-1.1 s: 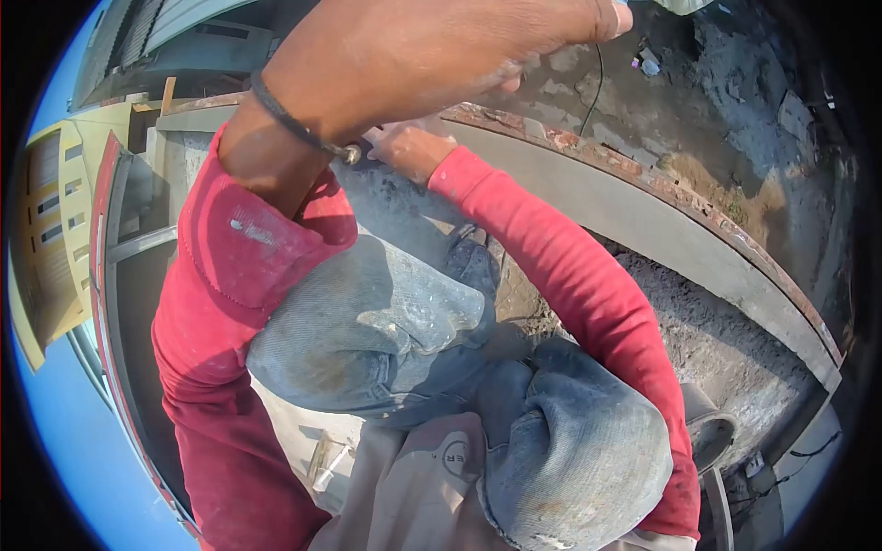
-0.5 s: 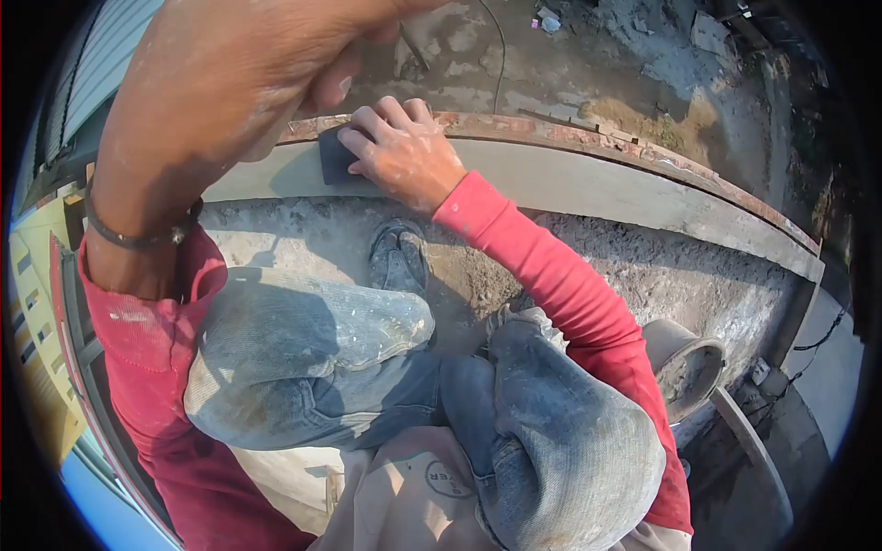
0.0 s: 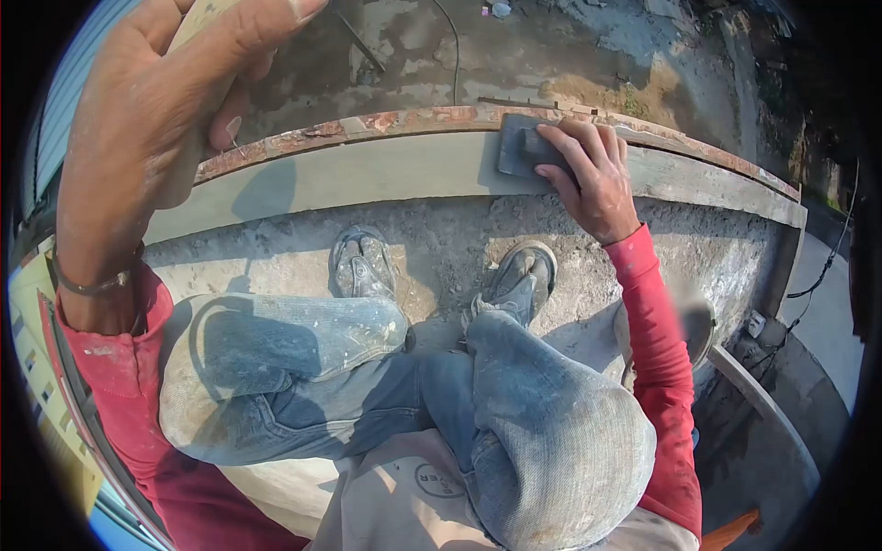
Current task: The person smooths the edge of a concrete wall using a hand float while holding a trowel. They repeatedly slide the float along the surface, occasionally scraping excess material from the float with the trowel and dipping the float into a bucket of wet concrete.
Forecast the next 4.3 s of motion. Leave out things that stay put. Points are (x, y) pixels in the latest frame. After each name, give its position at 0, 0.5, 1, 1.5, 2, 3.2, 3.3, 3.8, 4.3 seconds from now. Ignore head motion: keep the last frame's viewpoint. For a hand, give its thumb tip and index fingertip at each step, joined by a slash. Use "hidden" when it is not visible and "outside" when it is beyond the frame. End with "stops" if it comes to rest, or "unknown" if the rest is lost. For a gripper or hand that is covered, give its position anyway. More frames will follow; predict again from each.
dark rectangular hand float: (532, 147) (640, 160) (592, 169) (409, 193) (316, 200) (321, 187) (390, 178) (375, 169) hidden
steel trowel with wooden handle: (207, 17) outside outside outside outside outside outside outside outside
left hand: (298, 5)/(284, 18) outside/(300, 1) outside/(338, 0) outside outside/(389, 3) (304, 115)/(349, 32) (295, 116)/(335, 36) (367, 65)/outside (397, 54)/outside
right hand: (543, 169)/(545, 126) (641, 176)/(647, 142) (600, 188)/(606, 149) (427, 214)/(423, 182) (328, 214)/(317, 189) (341, 203)/(325, 167) (411, 198)/(391, 155) (392, 183)/(378, 144) (347, 161)/(340, 123)

